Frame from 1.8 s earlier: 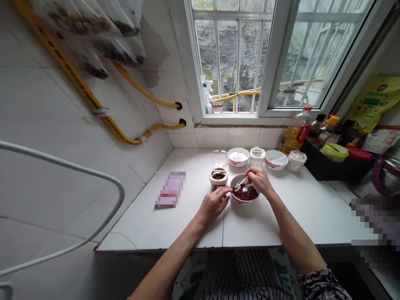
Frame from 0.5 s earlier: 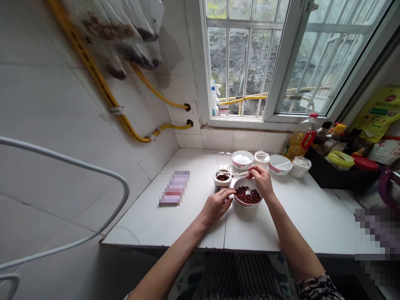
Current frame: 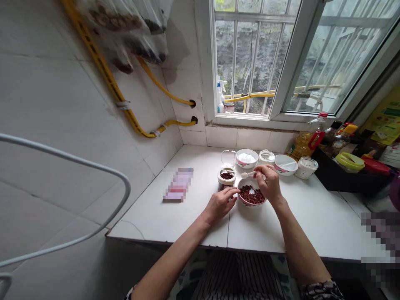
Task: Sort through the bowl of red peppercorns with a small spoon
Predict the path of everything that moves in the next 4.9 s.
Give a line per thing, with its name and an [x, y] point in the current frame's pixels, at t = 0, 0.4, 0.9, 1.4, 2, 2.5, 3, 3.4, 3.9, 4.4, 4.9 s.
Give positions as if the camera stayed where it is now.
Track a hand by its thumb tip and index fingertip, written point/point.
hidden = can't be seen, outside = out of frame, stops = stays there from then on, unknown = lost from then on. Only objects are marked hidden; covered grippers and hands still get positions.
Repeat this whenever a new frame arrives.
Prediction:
small white plastic spoon: [249, 174] [259, 192] [251, 187] [252, 186] [248, 175] [242, 172] [248, 185] [249, 184] [250, 182] [235, 173] [248, 185]
right hand: [256, 171]/[251, 173] [257, 180]/[257, 188] [258, 179]/[254, 182] [259, 178]/[254, 180] [256, 170]/[255, 171] [252, 172]/[247, 173] [254, 178]/[251, 181] [257, 176]/[253, 178] [259, 176]/[255, 176] [241, 174]/[236, 176] [254, 178]/[250, 181]

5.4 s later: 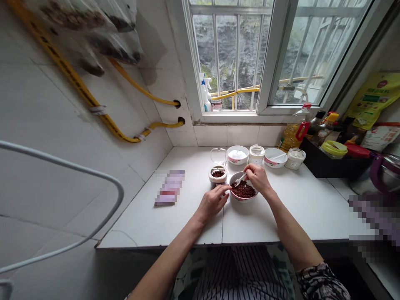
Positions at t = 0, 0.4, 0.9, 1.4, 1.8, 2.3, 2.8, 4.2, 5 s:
small white plastic spoon: [241, 178] [241, 179] [240, 179] [241, 178] [243, 177] [243, 177] [242, 178] [228, 169] [242, 178]
right hand: [247, 171]/[243, 173] [248, 171]/[244, 173] [246, 173]/[242, 174] [248, 171]/[245, 172] [250, 170]/[247, 171] [249, 171]/[246, 172] [250, 171]/[247, 172] [237, 168]/[233, 170] [247, 170]/[243, 174]

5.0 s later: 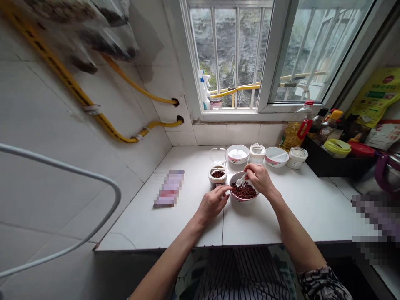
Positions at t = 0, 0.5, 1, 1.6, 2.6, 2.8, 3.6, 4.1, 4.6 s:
small white plastic spoon: [242, 178] [239, 180] [242, 178] [232, 166] [243, 178] stops
right hand: [248, 170]/[243, 174] [245, 172]/[241, 175] [248, 171]/[245, 172] [241, 163]/[236, 163] [248, 172]/[243, 175] [251, 170]/[246, 171] [249, 172]/[245, 174] stops

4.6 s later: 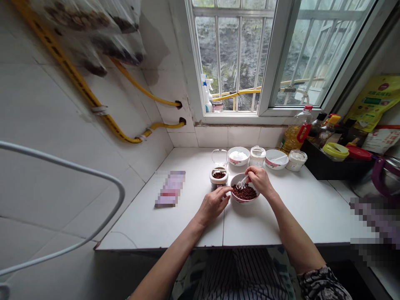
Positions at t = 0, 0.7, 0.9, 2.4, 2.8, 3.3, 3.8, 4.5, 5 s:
small white plastic spoon: [243, 181] [243, 178] [237, 168] [246, 184] [246, 184] [246, 182] [243, 173] [244, 172] [245, 181]
right hand: [249, 173]/[245, 176] [250, 171]/[247, 172] [245, 163]/[242, 165] [250, 175]/[248, 181] [250, 175]/[249, 180] [252, 172]/[250, 176] [250, 165]/[248, 168] [251, 168]/[247, 171] [251, 175]/[247, 178]

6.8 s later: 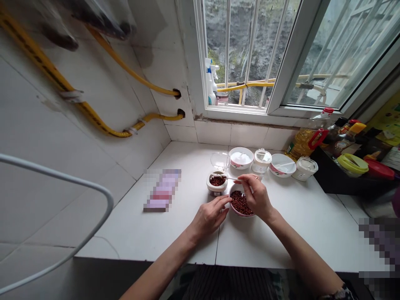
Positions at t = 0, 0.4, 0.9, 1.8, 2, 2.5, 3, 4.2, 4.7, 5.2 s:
small white plastic spoon: [233, 179] [246, 185] [245, 190] [245, 190] [247, 187] [237, 178] [249, 185] [244, 188] [244, 182] [237, 177]
right hand: [242, 181]/[236, 181] [254, 181]/[249, 183] [253, 184]/[249, 187] [254, 184]/[249, 187] [255, 181]/[253, 183] [246, 179]/[242, 178] [258, 181]/[252, 182] [254, 182]/[251, 184] [253, 177]/[251, 179] [249, 180]/[242, 179]

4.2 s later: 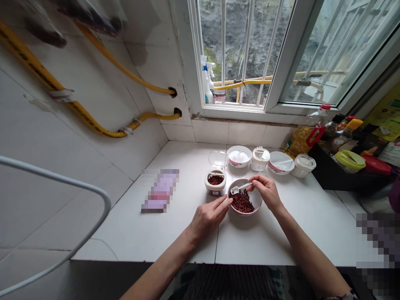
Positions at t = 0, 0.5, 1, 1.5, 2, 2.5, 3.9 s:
small white plastic spoon: [242, 187] [242, 180] [236, 175] [242, 188] [245, 187] [235, 174] [246, 188]
right hand: [252, 180]/[249, 182] [252, 175]/[249, 177] [247, 179]/[240, 177] [250, 184]/[245, 187] [253, 181]/[251, 182] [247, 175]/[243, 173] [255, 181]/[251, 183]

